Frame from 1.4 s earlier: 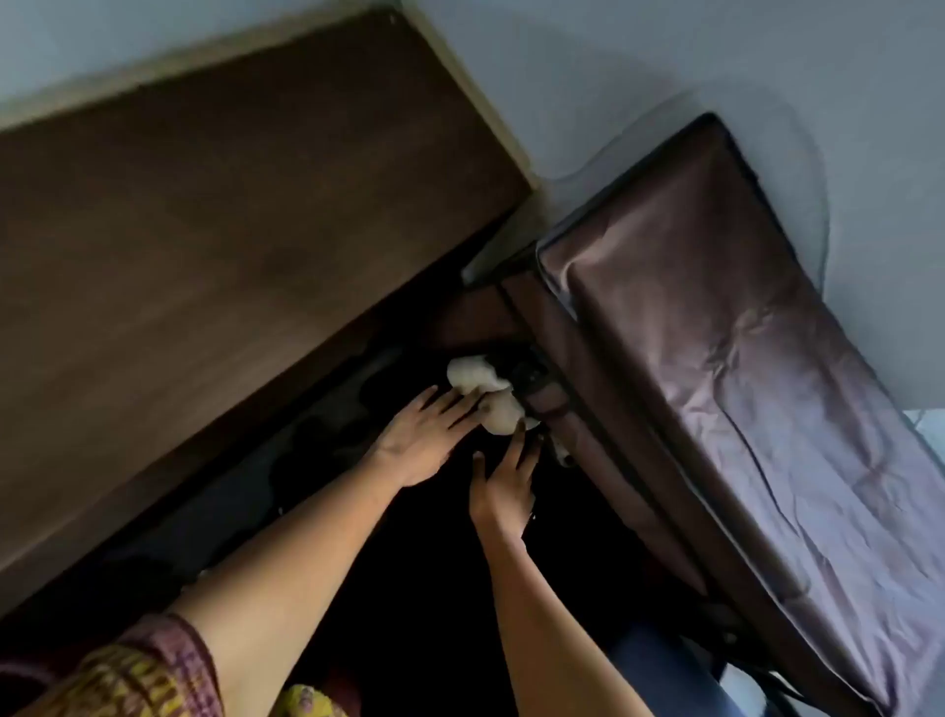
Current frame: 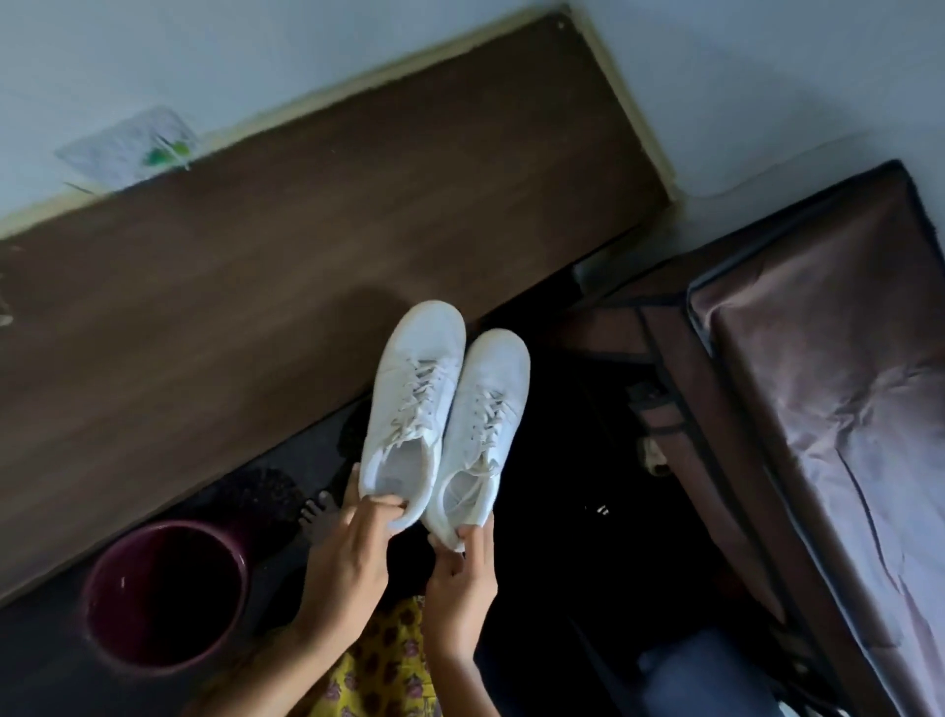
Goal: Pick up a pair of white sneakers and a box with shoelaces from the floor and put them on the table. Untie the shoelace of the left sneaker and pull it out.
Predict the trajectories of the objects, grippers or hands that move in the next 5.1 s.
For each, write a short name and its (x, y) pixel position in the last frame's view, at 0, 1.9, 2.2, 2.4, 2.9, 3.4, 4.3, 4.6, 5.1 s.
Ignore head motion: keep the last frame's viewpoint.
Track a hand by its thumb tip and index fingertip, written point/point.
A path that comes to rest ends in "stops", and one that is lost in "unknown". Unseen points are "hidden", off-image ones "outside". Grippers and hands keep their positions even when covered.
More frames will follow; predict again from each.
white sneaker: (412, 411) (227, 286) (227, 286) (227, 286) (227, 286) (227, 286) (245, 302) (250, 310) (245, 336)
white sneaker: (480, 433) (308, 261) (308, 261) (308, 261) (308, 261) (308, 261) (317, 285) (320, 299) (317, 311)
clear plastic box of shoelaces: (653, 455) hidden (596, 444) (516, 421) (428, 232) (424, 239) stops
white shoelace: (489, 423) (296, 249) (296, 249) (296, 249) (296, 249) (296, 249) (303, 256) (310, 269) (311, 280)
left hand: (384, 529)/(397, 507) (470, 447)/(482, 422) (461, 436)/(476, 414) (427, 414)/(446, 393) (311, 344)/(320, 319) (265, 334)/(231, 309) (264, 354)/(212, 307) (256, 355)/(228, 316) (244, 370)/(237, 336)

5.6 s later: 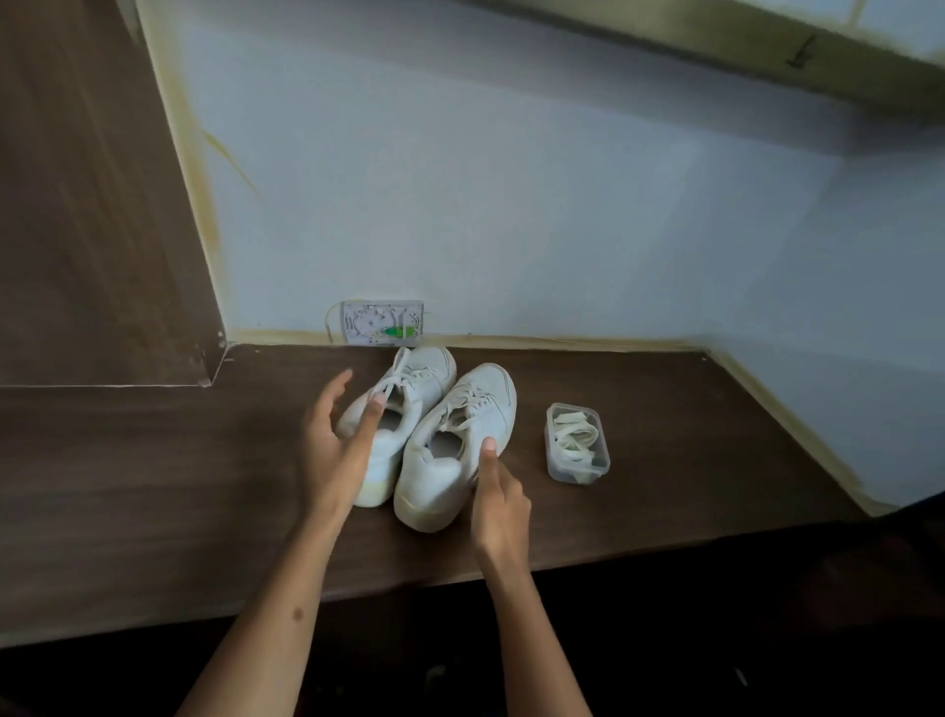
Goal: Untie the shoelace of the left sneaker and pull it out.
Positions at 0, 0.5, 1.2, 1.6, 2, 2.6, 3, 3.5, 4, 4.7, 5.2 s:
white sneaker: (399, 407) (400, 390) (371, 361) (446, 395) (473, 417) (484, 422) stops
white sneaker: (456, 441) (457, 436) (422, 438) (423, 477) (416, 477) (418, 480) (418, 480) (418, 480) (414, 475) (404, 473) (397, 473)
white shoelace: (468, 405) (460, 403) (443, 411) (428, 452) (424, 453) (416, 438) (424, 446) (426, 449) (419, 441) (407, 440) (402, 443)
left hand: (382, 394)/(354, 370) (449, 503)/(415, 444) (352, 438)/(319, 383) (407, 443)/(392, 391) (401, 407)/(406, 403) (378, 379)/(388, 377) (314, 389)/(297, 386) (425, 420)/(419, 415) (411, 399)/(418, 399) (369, 373)/(365, 377) (391, 396)/(399, 396)
right hand: (491, 439)/(471, 445) (535, 449)/(563, 434) (414, 382)/(430, 361) (442, 418)/(491, 428) (476, 447)/(513, 422) (415, 409)/(420, 392) (497, 393)/(505, 383) (443, 416)/(440, 397) (425, 429)/(451, 443) (411, 430)/(434, 431) (406, 429)/(434, 425)

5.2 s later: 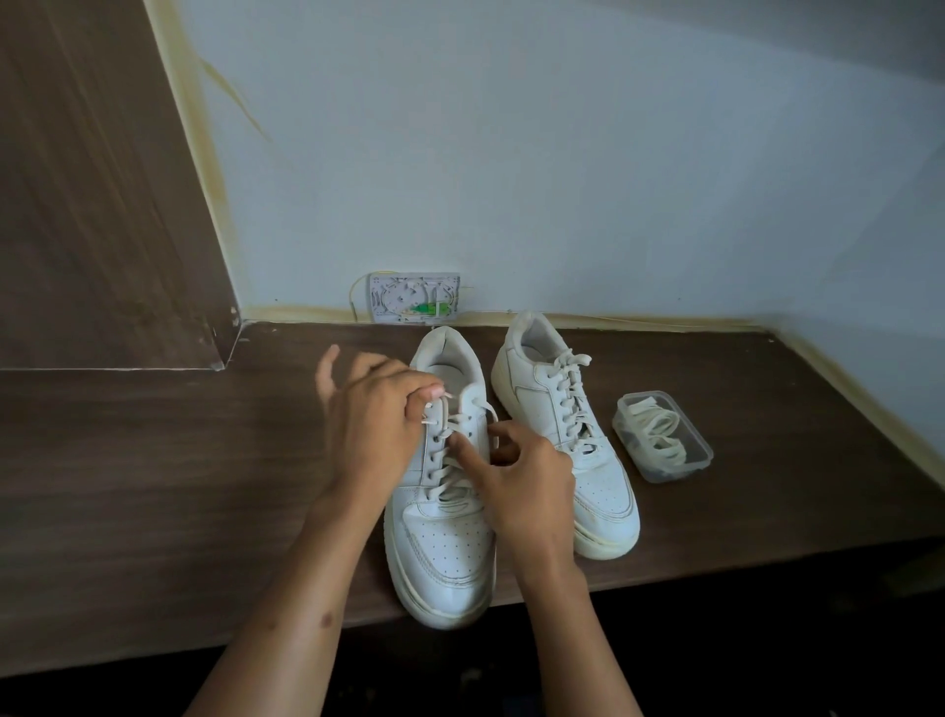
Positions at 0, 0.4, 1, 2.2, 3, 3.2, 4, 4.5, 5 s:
left hand: (431, 386)/(441, 387) (422, 376)/(419, 356) (328, 383)/(326, 348) (460, 462)/(437, 391) stops
right hand: (452, 428)/(481, 421) (450, 431)/(476, 440) (449, 431)/(480, 388) (486, 378)/(480, 398) (458, 379)/(445, 364) (443, 401)/(432, 393) (448, 408)/(441, 398) (440, 394)/(436, 386) (481, 376)/(477, 358)

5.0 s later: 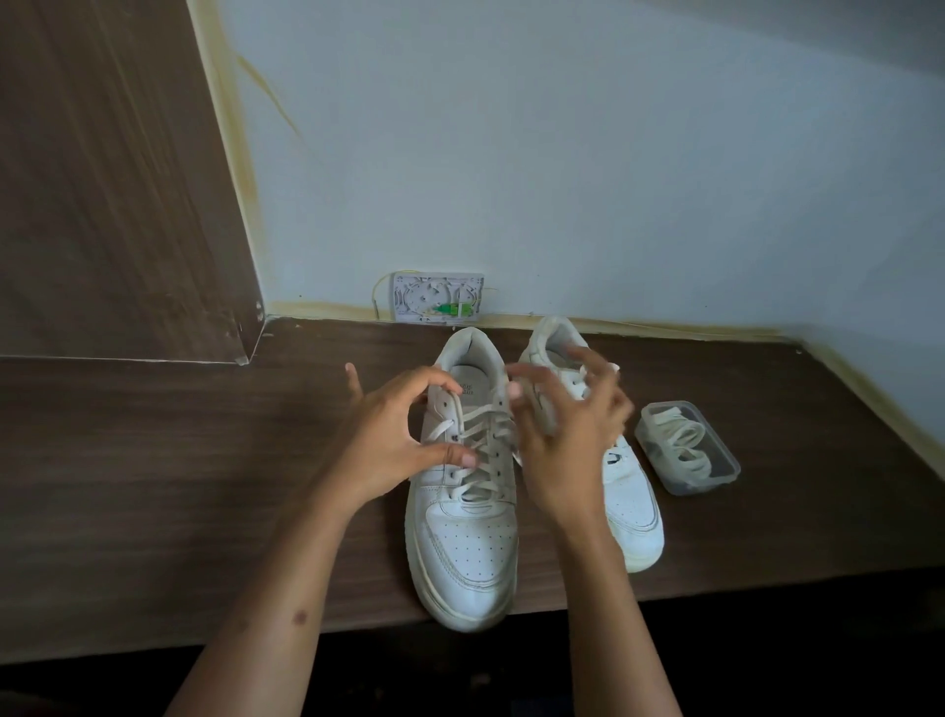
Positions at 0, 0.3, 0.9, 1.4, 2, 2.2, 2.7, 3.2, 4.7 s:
white shoelace: (478, 444) (476, 442) (476, 455) (467, 449) (462, 440) (466, 447) (452, 444) (460, 455) (459, 447)
left hand: (485, 462)/(460, 391) (482, 461)/(461, 392) (485, 414)/(481, 414) (425, 394)/(434, 408) (369, 364)/(396, 361) (437, 380)/(433, 360) (336, 344)/(339, 342) (380, 379)/(363, 313) (461, 398)/(456, 387)
right hand: (509, 382)/(505, 363) (496, 401)/(489, 401) (535, 446)/(546, 467) (477, 465)/(509, 503) (479, 461)/(503, 500) (476, 461)/(507, 509) (476, 463)/(511, 511) (476, 459)/(506, 498) (470, 450)/(500, 486)

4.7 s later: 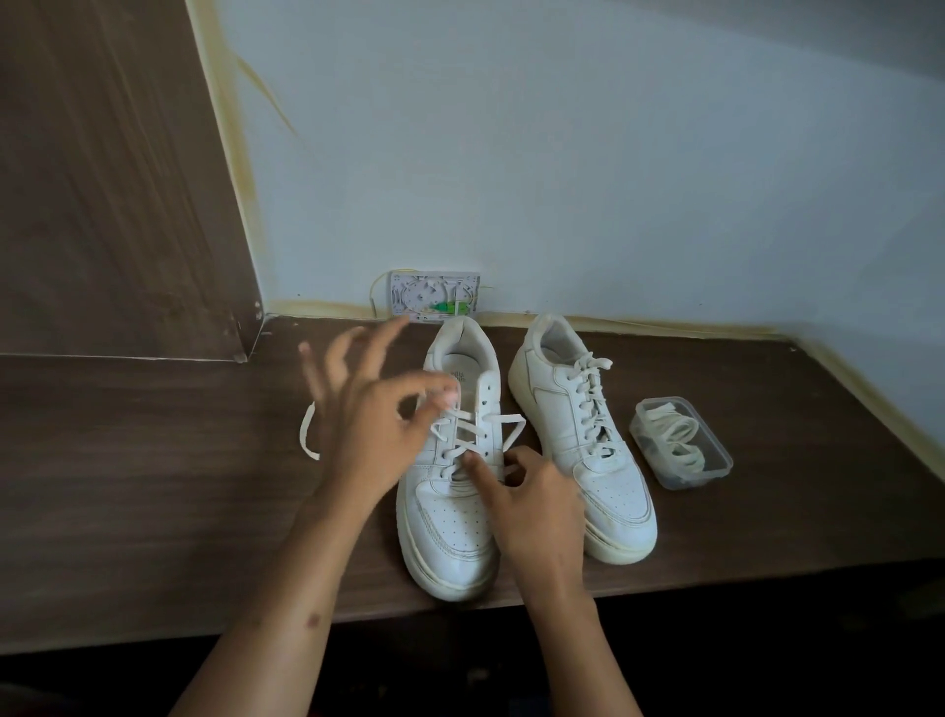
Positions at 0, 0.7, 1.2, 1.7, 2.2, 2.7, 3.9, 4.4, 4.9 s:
white shoelace: (455, 441) (455, 440) (436, 441) (438, 441) (462, 438) (470, 433) (480, 447) (475, 454) (460, 456)
left hand: (456, 393)/(452, 382) (462, 401)/(448, 388) (306, 350)/(299, 345) (467, 469)/(475, 385) (468, 476)/(456, 397) (472, 476)/(458, 393) (471, 474)/(461, 389) (468, 477)/(464, 387) (464, 482)/(463, 389)
right hand: (466, 444)/(495, 479) (466, 445)/(490, 469) (466, 447)/(495, 477) (463, 434)/(456, 411) (477, 405)/(465, 390) (532, 387)/(532, 375) (588, 382)/(573, 389) (516, 411)/(508, 399) (463, 434)/(457, 430)

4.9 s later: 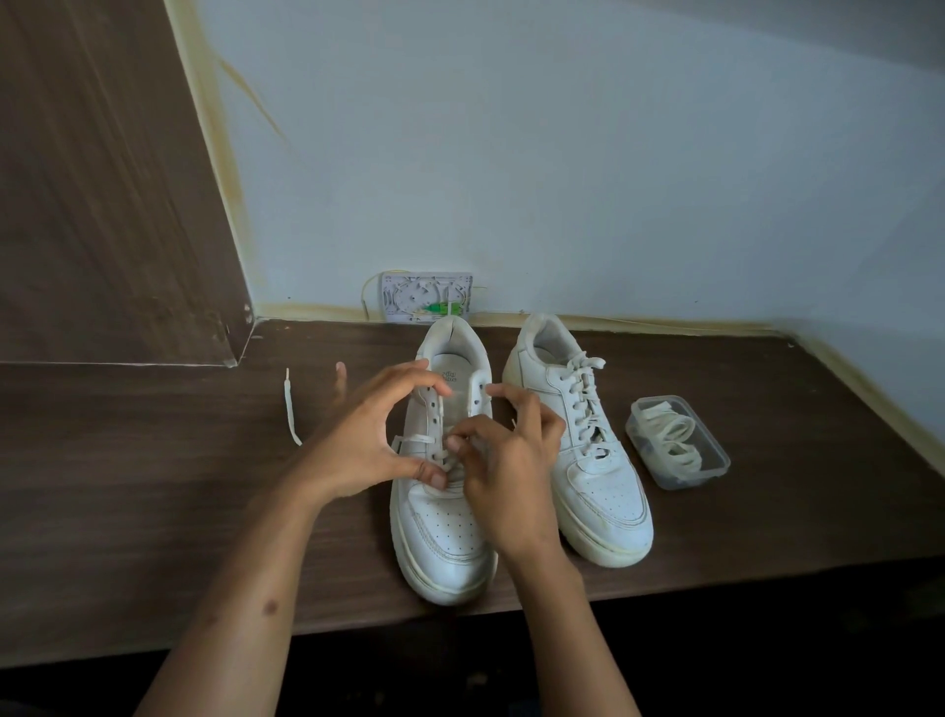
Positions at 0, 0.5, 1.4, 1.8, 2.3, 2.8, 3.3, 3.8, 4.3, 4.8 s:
white shoelace: (450, 460) (458, 459) (443, 450) (462, 443) (443, 451) (467, 446) (443, 449) (462, 447) (456, 448) (453, 453)
right hand: (453, 437)/(447, 433) (479, 418)/(475, 405) (453, 426)/(441, 412) (516, 413)/(502, 407) (443, 434)/(436, 424) (527, 402)/(524, 400) (445, 436)/(438, 434) (495, 405)/(488, 397) (475, 434)/(463, 424) (458, 426)/(449, 411)

